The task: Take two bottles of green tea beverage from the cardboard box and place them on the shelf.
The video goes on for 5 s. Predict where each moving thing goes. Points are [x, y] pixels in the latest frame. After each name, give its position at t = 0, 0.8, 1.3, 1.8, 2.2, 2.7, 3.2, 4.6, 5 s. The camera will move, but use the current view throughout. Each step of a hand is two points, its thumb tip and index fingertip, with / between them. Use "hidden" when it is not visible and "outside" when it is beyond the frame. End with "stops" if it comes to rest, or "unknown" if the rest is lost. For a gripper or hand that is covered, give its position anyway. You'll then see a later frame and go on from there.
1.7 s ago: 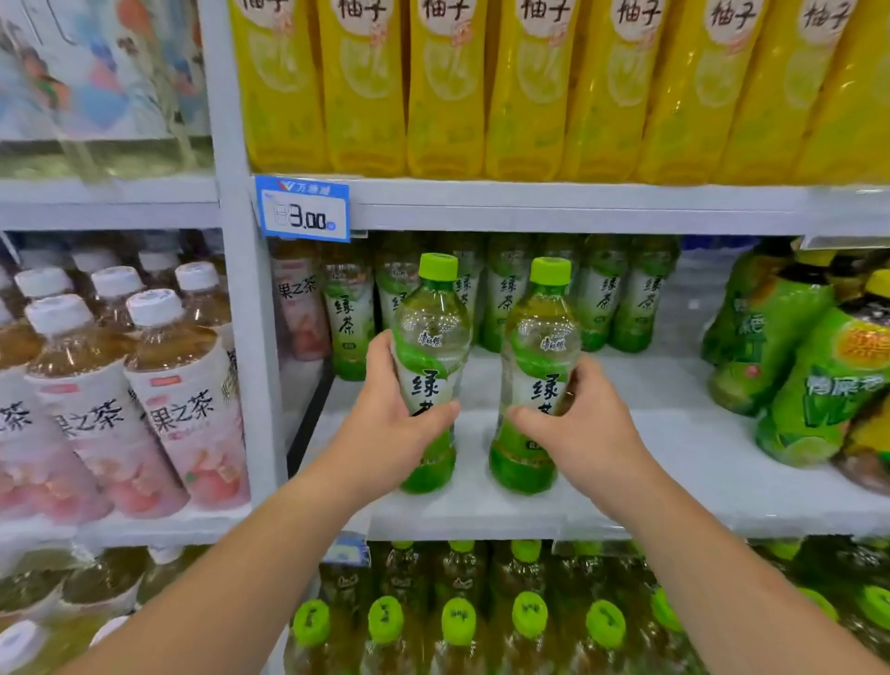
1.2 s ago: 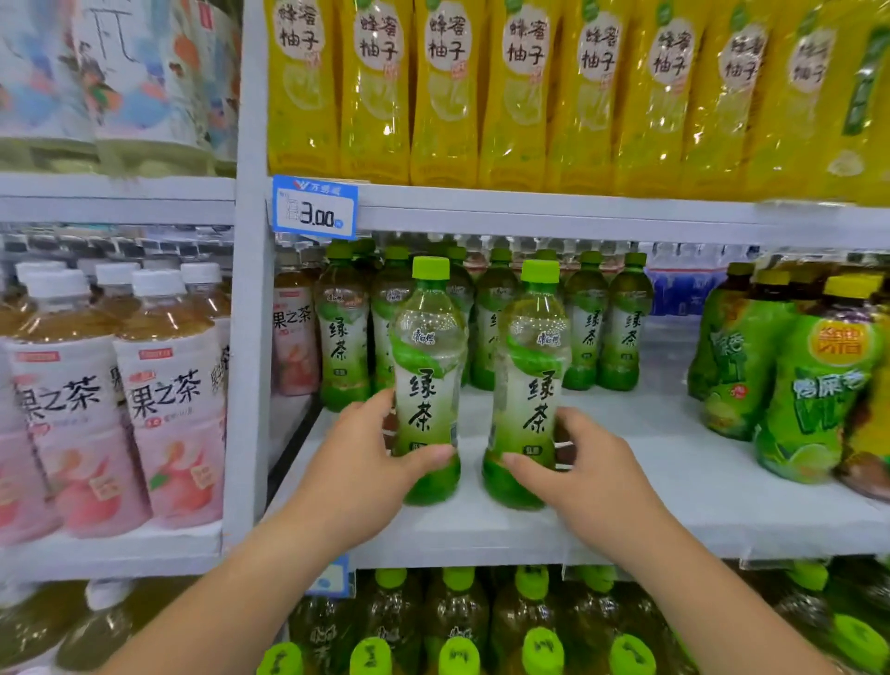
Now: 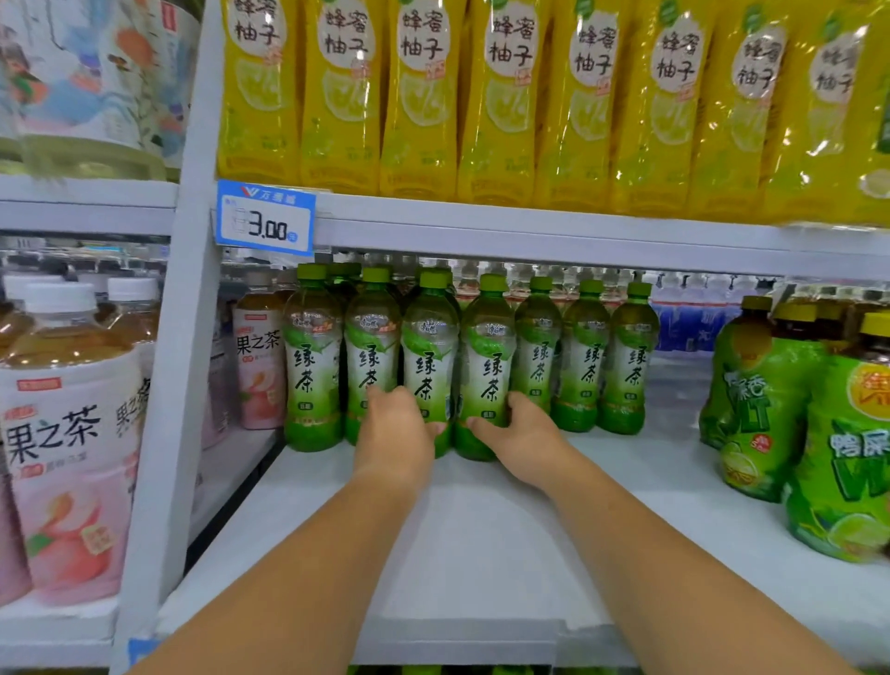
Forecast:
left hand: [436, 418]/[406, 410] [442, 414]/[412, 407] [429, 420]/[406, 409] [437, 452]/[423, 469] [452, 412]/[417, 458] unknown
right hand: [467, 417]/[483, 404] [474, 427]/[492, 400] [481, 411]/[491, 406] [505, 447]/[503, 443] [600, 467]/[578, 468] unknown

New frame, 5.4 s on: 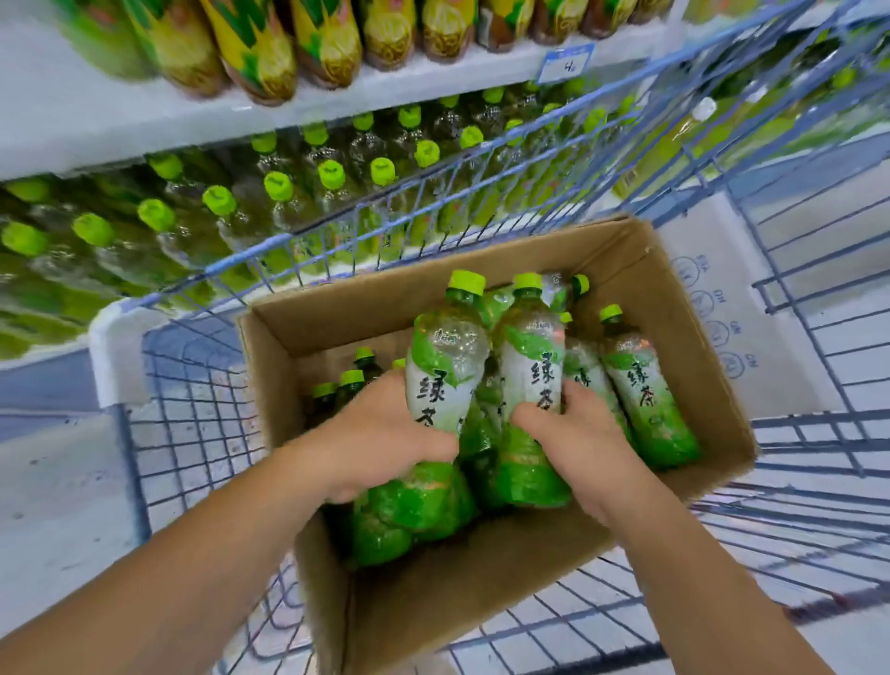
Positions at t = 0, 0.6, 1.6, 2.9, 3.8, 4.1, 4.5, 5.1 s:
green tea bottle: [439, 390] outside outside outside outside outside outside outside
green tea bottle: [531, 390] [171, 251] outside outside outside outside outside outside
left hand: [457, 452]/[464, 411] [7, 365]/outside outside outside outside outside outside outside
right hand: [509, 417]/[509, 402] [133, 312]/[138, 258] outside outside outside outside outside outside

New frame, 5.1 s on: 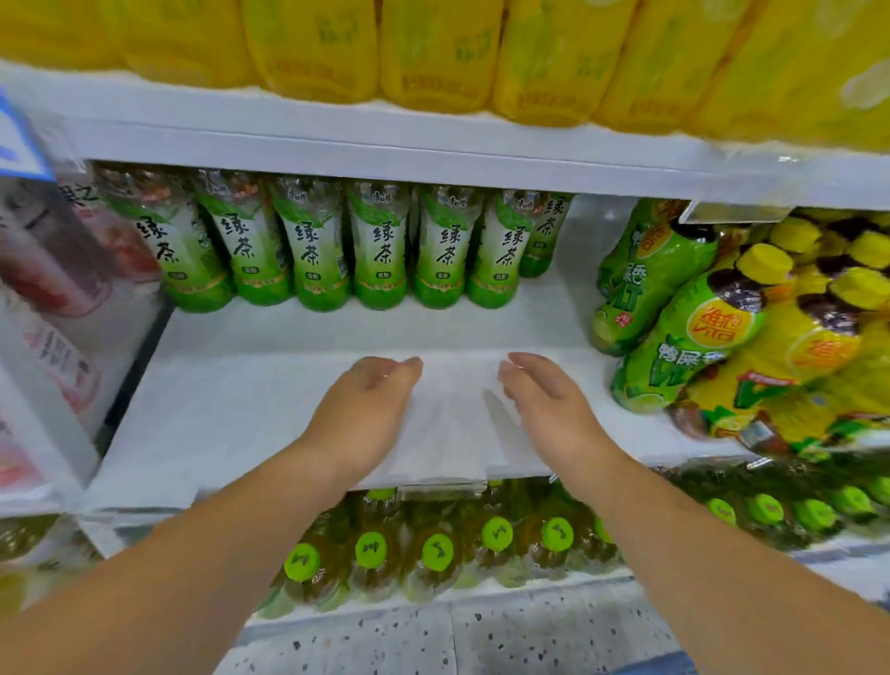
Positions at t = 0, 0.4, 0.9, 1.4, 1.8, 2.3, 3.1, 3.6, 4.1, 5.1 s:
green tea bottle: hidden hidden outside outside outside outside outside outside hidden [415, 379]
green tea bottle: hidden hidden hidden outside outside outside outside outside hidden [601, 410]
left hand: [411, 359]/[403, 373] [370, 524]/[373, 523] unknown
right hand: [503, 367]/[504, 358] [553, 551]/[560, 518] unknown

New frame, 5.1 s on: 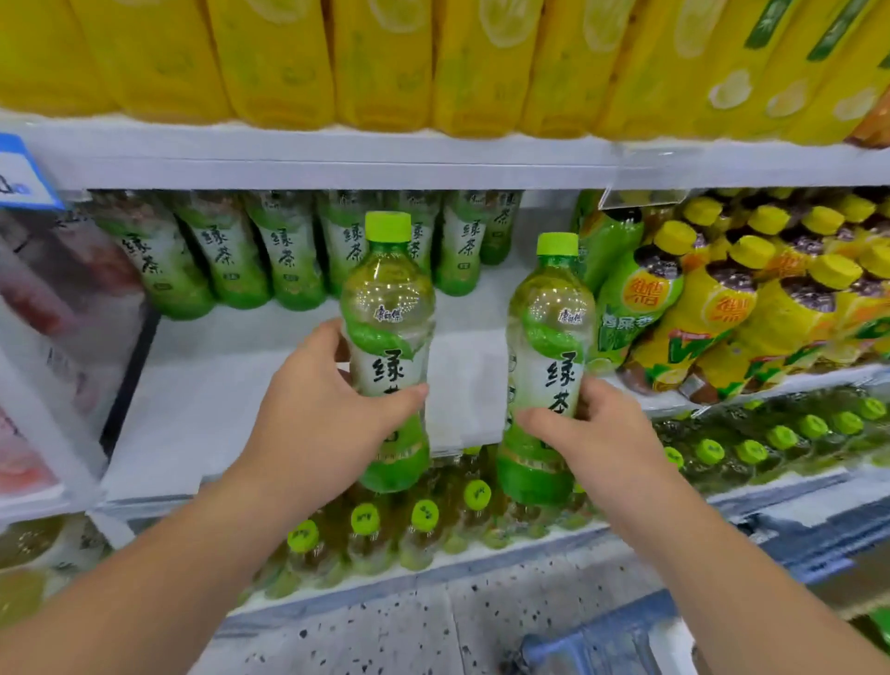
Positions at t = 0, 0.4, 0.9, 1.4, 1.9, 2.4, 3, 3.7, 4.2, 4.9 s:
green tea bottle: [388, 351] [425, 295] [419, 289] [424, 275] [427, 276] [430, 270] [332, 300] [139, 272] [133, 272] [134, 288]
green tea bottle: [547, 369] [557, 314] [556, 306] [521, 253] [517, 241] [511, 247] stops
left hand: [426, 389]/[388, 345] [451, 334]/[420, 285] [440, 366]/[414, 323] [439, 342]/[410, 304] [440, 343]/[410, 308] [442, 339]/[413, 304] [352, 372]/[336, 345] [188, 354]/[164, 353] [179, 327]/[164, 324] [176, 423]/[185, 399]
right hand: [520, 419]/[523, 400] [513, 359]/[531, 331] [498, 370]/[536, 343] [495, 303]/[517, 287] [494, 281]/[510, 265] [496, 283]/[508, 270] [335, 357]/[337, 328] [153, 325]/[163, 309] [145, 315]/[165, 299] [267, 375]/[270, 374]

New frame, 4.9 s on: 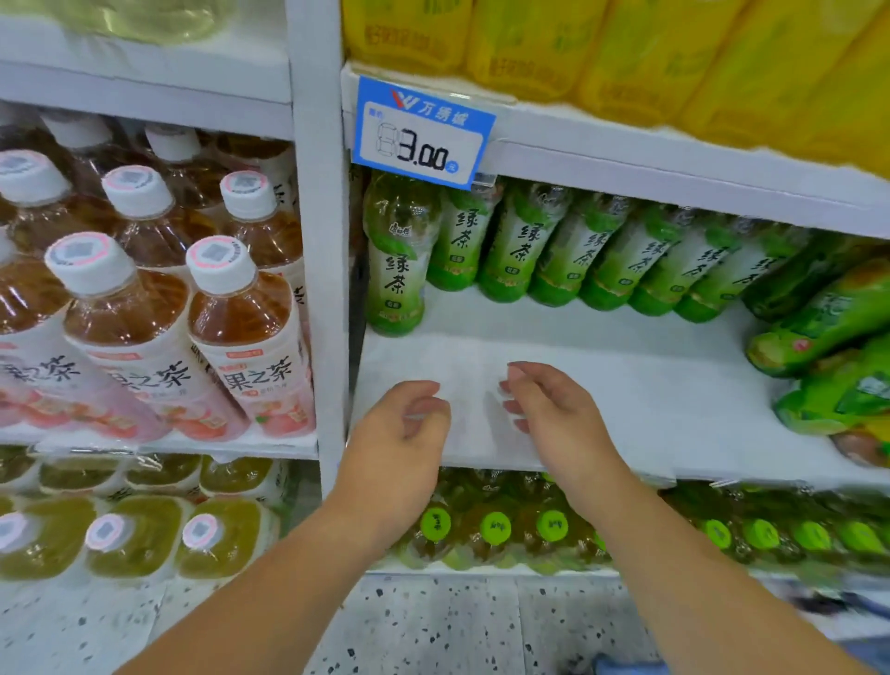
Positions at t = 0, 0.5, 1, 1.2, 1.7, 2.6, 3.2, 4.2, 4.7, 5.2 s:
left hand: [442, 406]/[441, 381] [537, 665]/[502, 606] unknown
right hand: [513, 372]/[507, 370] outside/[690, 629] unknown

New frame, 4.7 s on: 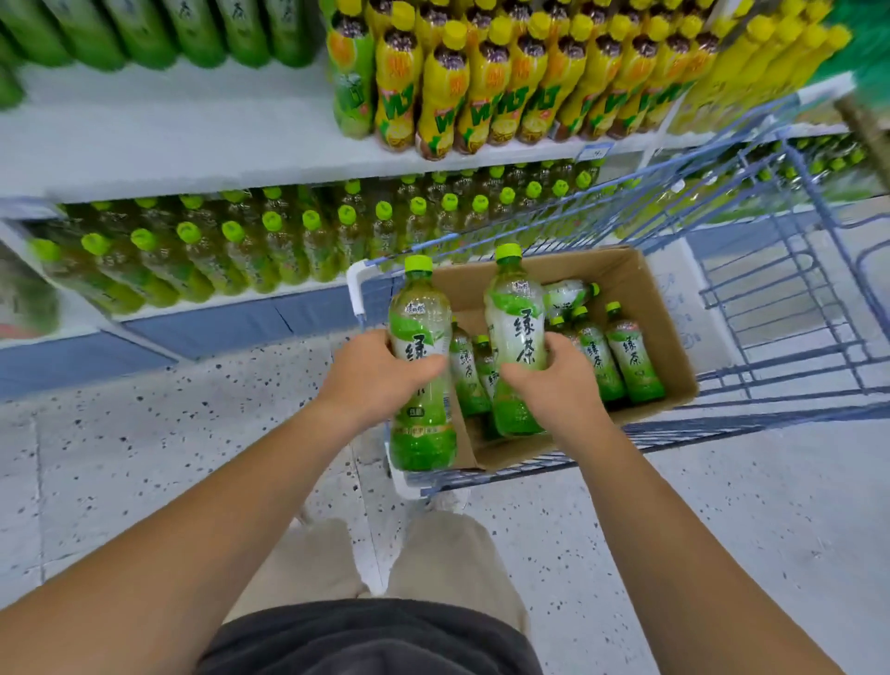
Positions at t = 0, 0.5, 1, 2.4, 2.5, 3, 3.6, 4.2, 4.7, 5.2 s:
green tea bottle: [420, 365] [103, 318] outside outside outside outside outside outside stops
green tea bottle: [516, 340] [271, 265] [129, 142] [58, 54] [56, 47] [42, 14] [19, 5] [4, 6] stops
left hand: [444, 356]/[426, 366] [184, 307]/[162, 321] [50, 165]/[19, 169] [68, 138]/[36, 108] [69, 126]/[34, 97] [57, 95]/[27, 81] [54, 92]/[40, 94] [43, 94]/[7, 70] [45, 103]/[23, 89] outside/[9, 143]
right hand: [500, 365]/[512, 347] [274, 303]/[300, 273] [153, 202]/[173, 173] [115, 138]/[112, 104] [111, 131]/[111, 95] [98, 100]/[108, 66] [86, 92]/[99, 62] [92, 92]/[113, 58] [99, 89]/[109, 71] [109, 119]/[127, 121]

